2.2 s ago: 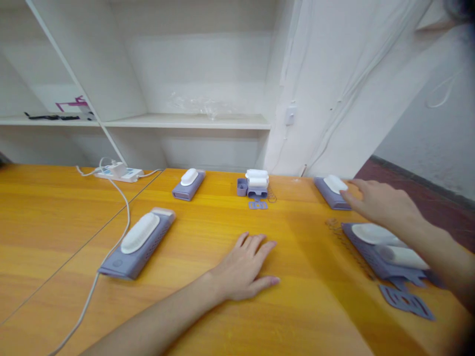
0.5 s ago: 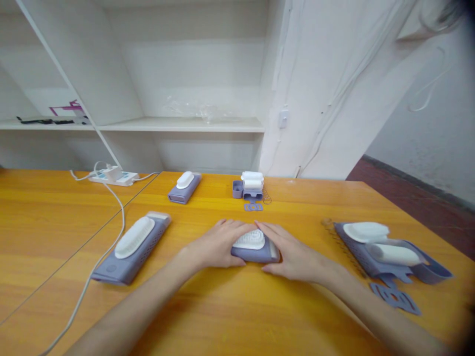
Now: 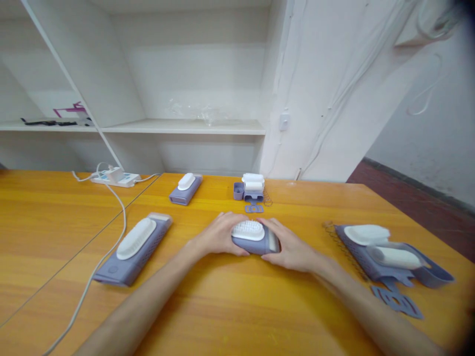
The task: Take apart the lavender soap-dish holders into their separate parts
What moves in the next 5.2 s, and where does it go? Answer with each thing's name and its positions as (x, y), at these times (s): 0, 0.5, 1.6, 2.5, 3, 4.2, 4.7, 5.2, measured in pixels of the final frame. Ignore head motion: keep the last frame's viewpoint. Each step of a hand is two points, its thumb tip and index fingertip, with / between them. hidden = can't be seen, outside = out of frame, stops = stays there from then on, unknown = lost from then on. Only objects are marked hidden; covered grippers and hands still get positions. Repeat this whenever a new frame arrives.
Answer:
lavender holder body: (252, 242) (248, 238) (244, 223) (237, 221) (239, 227) (238, 229) (242, 232) (239, 230)
white oval brush: (248, 230) (244, 226) (239, 211) (232, 211) (234, 217) (246, 219) (244, 221) (230, 201)
white roller with clear cover: (272, 240) (270, 234) (268, 222) (262, 231) (275, 227) hidden hidden hidden
left hand: (248, 256)/(253, 222) (245, 250)/(248, 215) (241, 237)/(243, 202) (234, 236)/(234, 201) (237, 240)/(235, 206) (259, 225)/(249, 215) (253, 220)/(245, 220) (234, 186)/(231, 198)
right hand: (268, 254)/(258, 221) (263, 249)/(259, 217) (256, 238)/(271, 219) (265, 242)/(265, 210) (278, 240)/(272, 214) (254, 239)/(255, 204) (254, 244)/(252, 210) (249, 245)/(254, 206)

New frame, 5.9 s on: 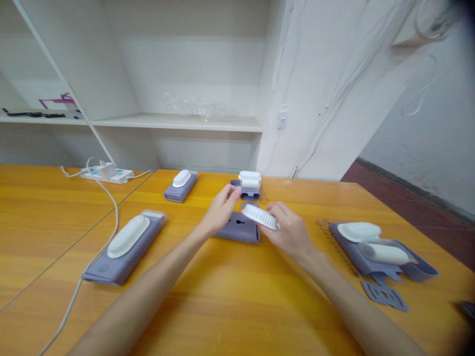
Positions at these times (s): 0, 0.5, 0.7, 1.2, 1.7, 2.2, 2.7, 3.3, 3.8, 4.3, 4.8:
lavender holder body: (237, 228) (238, 227) (241, 218) (253, 221) (243, 204) (244, 204) (247, 207) (242, 211) stops
white oval brush: (260, 217) (285, 213) stops
lavender end cap: hidden hidden hidden (250, 249) (247, 229) (250, 231) (251, 234) (246, 239) (247, 235) (244, 236) (243, 235)
left hand: (241, 189)/(243, 196) (239, 246)/(241, 214) (245, 233)/(237, 205) (250, 201)/(253, 208) (237, 185)/(234, 192) (235, 187)/(234, 195) (243, 187)/(236, 186) (241, 181)/(238, 186) (250, 190)/(237, 192) (255, 191)/(244, 186) (248, 190)/(241, 188)
right hand: (263, 220)/(268, 217) (289, 224)/(290, 217) (279, 203)/(284, 197) (256, 207)/(249, 206) (244, 229)/(241, 221) (245, 228)/(245, 227) (249, 233)/(246, 225) (240, 238)/(241, 226) (244, 233)/(244, 226) (241, 234)/(242, 225) (241, 234)/(240, 226)

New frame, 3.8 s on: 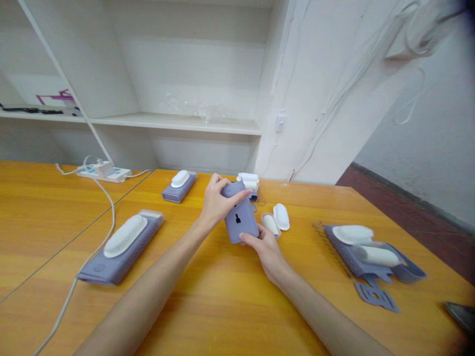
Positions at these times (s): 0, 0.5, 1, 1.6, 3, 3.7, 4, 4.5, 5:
lavender holder body: (240, 211) (243, 210) (240, 211) (241, 213) (199, 196) (222, 225) stops
lavender end cap: (244, 236) (241, 237) (241, 236) (242, 237) (265, 230) (251, 229) (256, 228) (241, 237) (249, 234)
flat lavender slotted plate: hidden hidden hidden hidden (224, 187) (262, 176) (250, 175) (258, 169) hidden
metal coil spring: hidden hidden hidden hidden hidden (255, 202) (251, 196) (244, 184) (234, 196)
left hand: (249, 192)/(235, 193) (253, 192)/(243, 188) (247, 191)/(240, 189) (248, 190)/(241, 190) (200, 177)/(196, 184) (258, 207)/(261, 208) (262, 204)/(255, 203) (246, 185)/(243, 183) (246, 202)/(244, 198)
right hand: (241, 234)/(242, 227) (238, 235)/(240, 226) (238, 235)/(238, 227) (237, 234)/(239, 231) (262, 235)/(273, 213) (250, 230)/(259, 209) (250, 228)/(256, 219) (238, 243)/(243, 234) unknown

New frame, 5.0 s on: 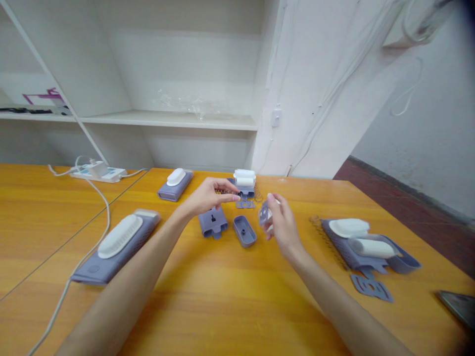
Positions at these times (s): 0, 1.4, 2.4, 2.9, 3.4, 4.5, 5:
lavender holder body: (212, 221) (213, 218) (241, 193) (314, 187) hidden (310, 193) (310, 193)
white roller with clear cover: (270, 221) (270, 221) (270, 221) (270, 221) (270, 221) (302, 180) (304, 180)
metal coil spring: (229, 193) (241, 210) (248, 209) (253, 208) stops
left hand: (241, 199)/(239, 195) (217, 200)/(201, 196) (219, 170)/(216, 167) (234, 218)/(232, 215) (247, 238)/(241, 216) (247, 245)/(245, 228) (247, 245)/(245, 229)

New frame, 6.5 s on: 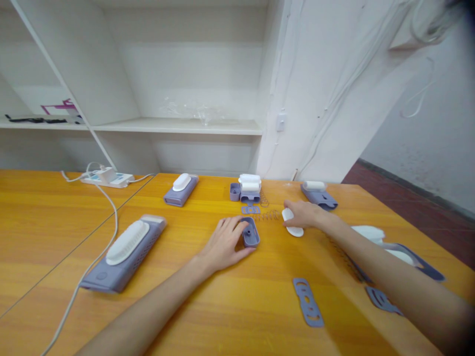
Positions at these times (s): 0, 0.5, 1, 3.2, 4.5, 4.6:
white oval brush: (292, 222) (299, 181) (307, 179) (316, 184) stops
metal coil spring: (266, 217) (266, 217) (266, 217) (266, 217) (296, 196) (296, 196)
right hand: (288, 222)/(287, 211) (302, 191)/(299, 182) (308, 184)/(305, 175) (313, 173)/(306, 172) (302, 201)/(303, 199) (300, 200)/(301, 197)

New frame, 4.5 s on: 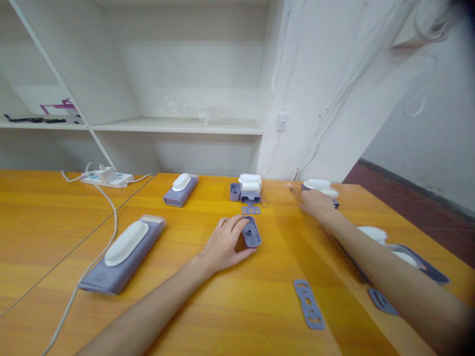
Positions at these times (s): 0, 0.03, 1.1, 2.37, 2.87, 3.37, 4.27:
lavender end cap: (251, 232) (251, 233) (348, 202) (342, 197) stops
flat lavender slotted plate: (309, 304) (309, 304) (309, 304) hidden hidden (330, 213) (335, 220)
left hand: (254, 250)/(252, 222) (254, 250)/(252, 222) (253, 243)/(249, 221) stops
right hand: (302, 201)/(303, 199) (301, 200)/(302, 197) (338, 193)/(346, 192) (313, 205)/(303, 202) (337, 203)/(327, 205) (334, 212)/(332, 212) (269, 246)/(272, 252)

